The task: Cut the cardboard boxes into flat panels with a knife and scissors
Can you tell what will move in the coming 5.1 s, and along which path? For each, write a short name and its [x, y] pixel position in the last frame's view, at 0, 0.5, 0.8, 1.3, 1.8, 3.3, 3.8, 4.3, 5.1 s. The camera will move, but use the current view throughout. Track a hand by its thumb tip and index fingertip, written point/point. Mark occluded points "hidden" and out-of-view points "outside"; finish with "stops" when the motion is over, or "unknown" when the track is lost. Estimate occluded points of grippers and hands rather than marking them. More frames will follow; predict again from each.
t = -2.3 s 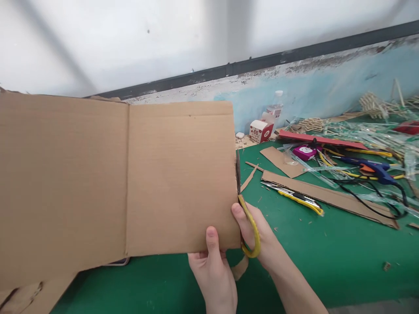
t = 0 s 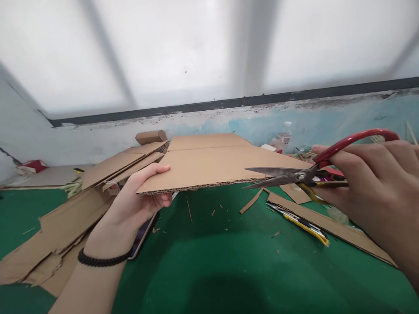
creased cardboard panel: [209, 160] [209, 163] [209, 163] [209, 165] [211, 164] [230, 206] stops
red and yellow handled scissors: [318, 173] [297, 179] [291, 180] [281, 184] [317, 201] [316, 207] [310, 207] [306, 207] [311, 204]
left hand: [169, 171]/[168, 176] [173, 173]/[169, 182] [174, 175]/[168, 180] [180, 177]/[178, 182] [184, 181]/[187, 189] [202, 228]/[196, 213] outside [152, 245]/[159, 251] [192, 222]/[187, 211]
right hand: [307, 166]/[327, 170] [292, 171]/[305, 178] [287, 176]/[299, 182] [274, 180]/[287, 187] [291, 190]/[308, 187] [301, 188]/[285, 194] unknown

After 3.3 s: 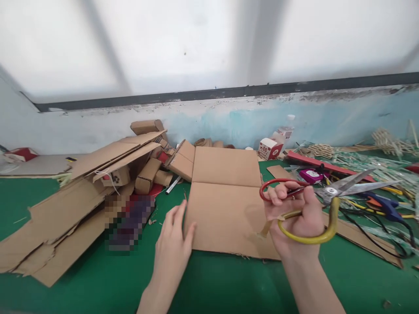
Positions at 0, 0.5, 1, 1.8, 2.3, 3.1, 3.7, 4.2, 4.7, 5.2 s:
creased cardboard panel: [228, 199] [229, 198] [229, 198] [227, 197] [229, 214] [218, 215] [211, 213] [208, 218] [208, 223] [207, 226]
red and yellow handled scissors: [321, 202] [312, 202] [305, 202] [310, 199] [307, 180] [297, 203] [285, 239] [281, 233] [284, 230] [280, 230]
left hand: [199, 221]/[193, 205] [148, 313]/outside [147, 238]/[154, 243] [188, 214]/[184, 203] [163, 218]/[163, 207] [180, 184]/[177, 187] [170, 185]/[165, 189] [167, 190]/[160, 194] [164, 199]/[161, 196] [162, 201]/[157, 200]

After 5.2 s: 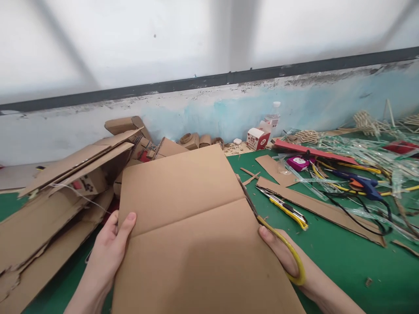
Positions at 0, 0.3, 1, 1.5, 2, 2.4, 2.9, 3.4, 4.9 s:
creased cardboard panel: [193, 230] [196, 231] [193, 238] [193, 244] [194, 256] [192, 249] [193, 250] [196, 251] [198, 262]
red and yellow handled scissors: [267, 227] [269, 224] [263, 220] [259, 219] [267, 208] [272, 218] [264, 208] [262, 209] [257, 212]
left hand: [139, 211]/[136, 209] [146, 212]/[141, 210] [145, 216]/[141, 208] [142, 221]/[140, 216] [146, 225]/[144, 220] [144, 223]/[143, 217] [147, 226]/[145, 218] [149, 227]/[146, 218] [148, 237]/[147, 228]
right hand: [256, 225]/[240, 238] [257, 219]/[240, 227] [251, 214]/[255, 239] [247, 211]/[234, 223] [258, 200]/[250, 215] [261, 217]/[251, 223] [254, 205]/[256, 226] [253, 207]/[255, 231] [247, 207]/[238, 217]

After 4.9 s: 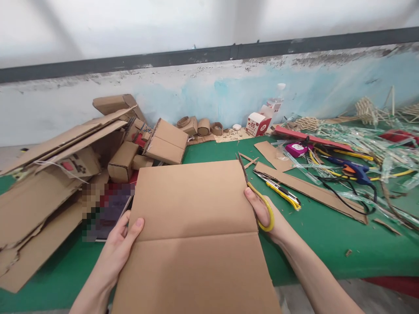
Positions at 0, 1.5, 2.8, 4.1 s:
creased cardboard panel: [195, 239] [194, 214] [192, 221] [196, 223]
red and yellow handled scissors: [254, 194] [266, 210] hidden [260, 213]
left hand: [146, 217]/[144, 210] [138, 197]/[142, 192] [142, 201]/[144, 199] [152, 204]/[149, 200]
right hand: [244, 189]/[235, 198] [261, 216]/[240, 209] unknown

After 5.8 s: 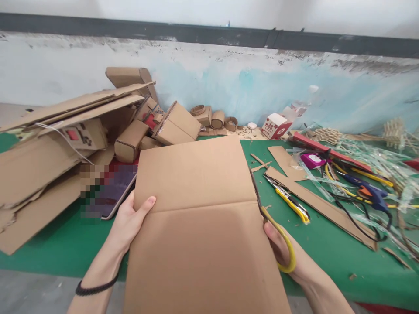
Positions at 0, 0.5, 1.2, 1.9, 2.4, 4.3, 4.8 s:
creased cardboard panel: [200, 223] [200, 224] [198, 221] [196, 215] [198, 212] [213, 183] [242, 115]
red and yellow handled scissors: hidden [267, 216] [278, 211] [269, 212] [288, 199] [313, 197] [329, 170]
left hand: [158, 193]/[153, 185] [159, 193]/[153, 184] [152, 193]/[150, 185] [149, 190]/[149, 180] [156, 182]/[155, 175] [133, 150]/[163, 152] [207, 182]/[217, 177]

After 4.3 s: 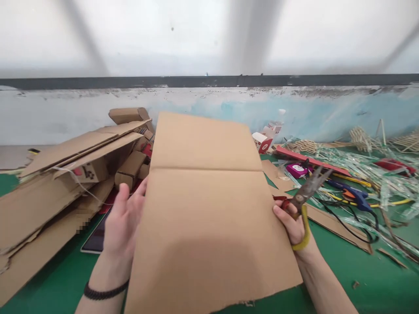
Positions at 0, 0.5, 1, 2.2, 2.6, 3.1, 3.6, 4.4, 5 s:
creased cardboard panel: [209, 202] [224, 142] [218, 139] [208, 157] [206, 162] [210, 164] [207, 166] [200, 180] [206, 183]
red and yellow handled scissors: [298, 205] [302, 180] hidden [265, 232] [262, 231] [263, 232] [265, 231] [260, 230] [285, 219]
left hand: [135, 180]/[161, 179] [201, 202]/[210, 196] [188, 188]/[192, 181] [195, 193]/[190, 186] [198, 195]/[192, 188] [199, 199]/[187, 187] [197, 205]/[187, 193] [191, 220]/[179, 207] [173, 221]/[169, 209]
right hand: [270, 208]/[271, 207] [273, 178]/[274, 177] unknown

